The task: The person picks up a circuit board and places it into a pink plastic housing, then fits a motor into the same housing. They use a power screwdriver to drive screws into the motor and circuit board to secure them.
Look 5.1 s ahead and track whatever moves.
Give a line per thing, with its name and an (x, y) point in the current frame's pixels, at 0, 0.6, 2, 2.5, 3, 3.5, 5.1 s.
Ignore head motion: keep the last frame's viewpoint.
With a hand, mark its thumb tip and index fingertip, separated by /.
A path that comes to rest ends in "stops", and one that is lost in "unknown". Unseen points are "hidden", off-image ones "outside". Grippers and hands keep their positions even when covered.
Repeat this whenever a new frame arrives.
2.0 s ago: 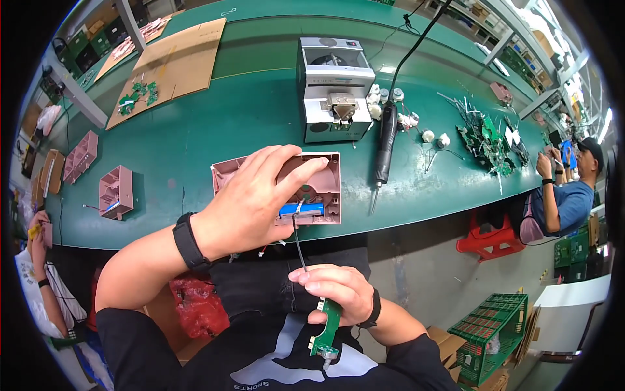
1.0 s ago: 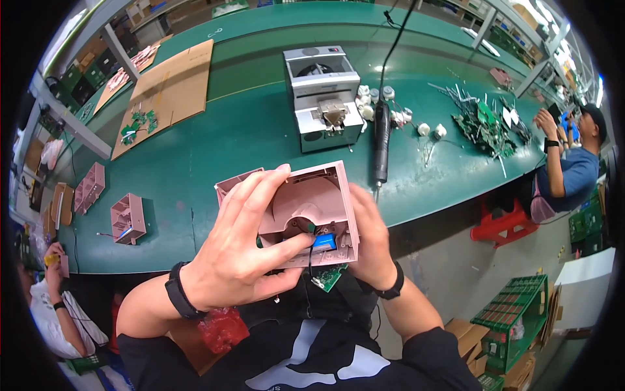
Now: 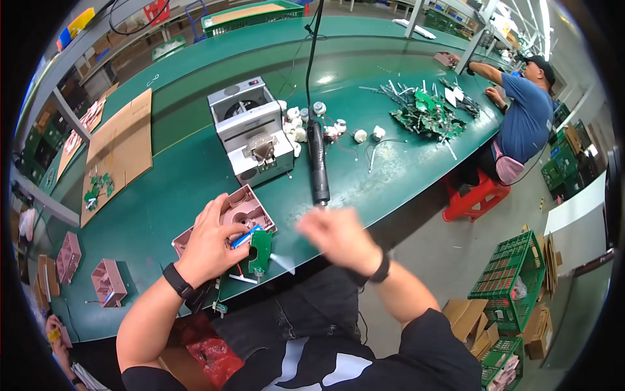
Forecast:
small white and silver motor: (378, 133) hidden (295, 311) (251, 222) (247, 225) stops
small white and silver motor: (360, 136) (370, 130) (286, 329) (269, 321) hidden hidden (247, 336)
left hand: (243, 248)/(244, 230) (295, 316)/(289, 275) (285, 292)/(312, 304) (293, 310)/(287, 296) (309, 331)/(308, 314) (299, 336)/(302, 321) (236, 321)/(264, 326)
right hand: (302, 224)/(305, 223) (361, 134)/(369, 122) (302, 324)/(287, 299) (266, 226)/(257, 207) (259, 228)/(253, 213) (260, 241)/(249, 221) (264, 337)/(243, 323)

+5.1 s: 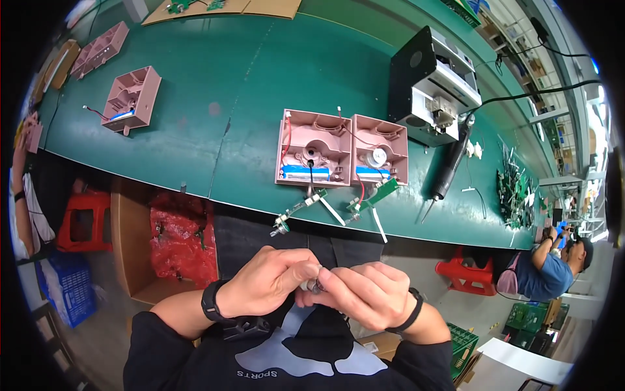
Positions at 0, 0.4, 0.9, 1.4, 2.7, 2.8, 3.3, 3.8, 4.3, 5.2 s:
pink plastic housing: (314, 149) (314, 149) (314, 149) (314, 149) (316, 156) (319, 156) (321, 152) (322, 157) (323, 166) (314, 157)
small white and silver motor: (312, 283) (277, 278) (331, 168) (314, 159) (312, 166) (314, 166) (315, 157) hidden hidden (315, 161)
black power screwdriver: (450, 160) (450, 160) (450, 160) (450, 160) (448, 183) (451, 187) (487, 195) (481, 195) (484, 199) (546, 161)
left hand: (315, 261)/(316, 273) (281, 252)/(288, 278) (299, 231)/(291, 198) (278, 230)/(291, 214) (323, 155)/(330, 122) (317, 156)/(328, 121) (306, 165)/(349, 138) (313, 168)/(337, 156) (298, 175)/(315, 165) (303, 170)/(327, 121)
right hand: (317, 287)/(323, 267) (291, 288)/(288, 267) (342, 185)/(339, 155) (330, 177)/(318, 151) (453, 157)/(460, 156) (454, 156)/(459, 155) (492, 188)/(492, 171) (488, 187)/(486, 170) (490, 195)/(491, 175) (558, 137)/(550, 133)

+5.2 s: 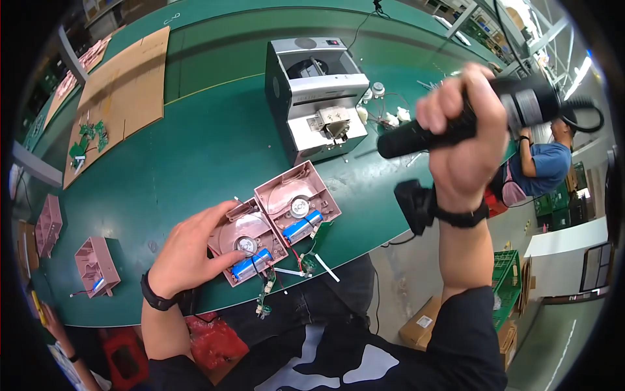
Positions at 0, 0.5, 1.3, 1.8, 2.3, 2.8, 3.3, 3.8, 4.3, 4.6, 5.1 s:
pink plastic housing: (244, 240) (248, 231) stops
small white and silver motor: (246, 245) (249, 235) stops
black power screwdriver: (469, 117) (432, 109) (387, 145) (434, 85) (407, 186) (347, 178) (417, 132) (419, 112) (292, 205) (280, 204) (267, 184)
left hand: (241, 258)/(236, 205) (245, 241)/(241, 193) (245, 237)/(242, 194) (246, 237)/(243, 193) stops
right hand: (471, 77)/(460, 76) (420, 60)/(406, 64) (359, 131)/(361, 129) (420, 44)/(416, 49) (399, 147)/(384, 129) (320, 165)/(320, 146) (409, 97)/(395, 88) (430, 57)/(397, 65) (252, 205)/(255, 174) (237, 200)/(246, 179) (205, 199)/(226, 181)

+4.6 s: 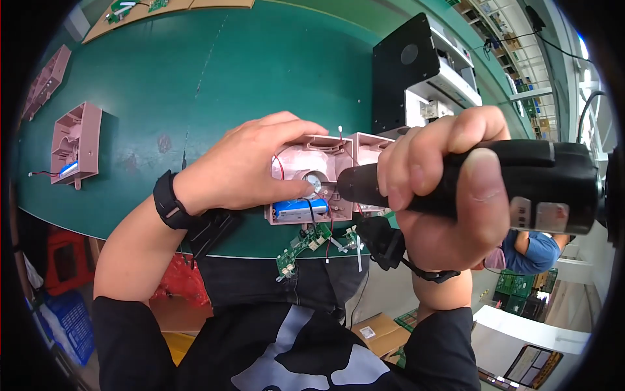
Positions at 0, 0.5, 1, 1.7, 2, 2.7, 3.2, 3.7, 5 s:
black power screwdriver: (469, 183) (482, 158) (444, 121) (533, 130) (531, 200) (416, 200) (530, 217) (465, 186) (432, 164)
left hand: (304, 190)/(321, 139) (301, 186)/(320, 137) (300, 186)/(317, 137) (303, 146)/(309, 134) (310, 138)/(314, 135) (314, 140)/(320, 140) (307, 117)/(309, 128) (287, 82)/(291, 105) (328, 178)/(302, 181)
right hand: (476, 158)/(450, 135) (427, 125)/(426, 119) (384, 104)/(390, 112) (552, 103)/(539, 102) (597, 191)/(574, 160) (464, 194)/(419, 134) (587, 220)/(572, 184) (475, 167)/(467, 162) (428, 206)/(427, 201)

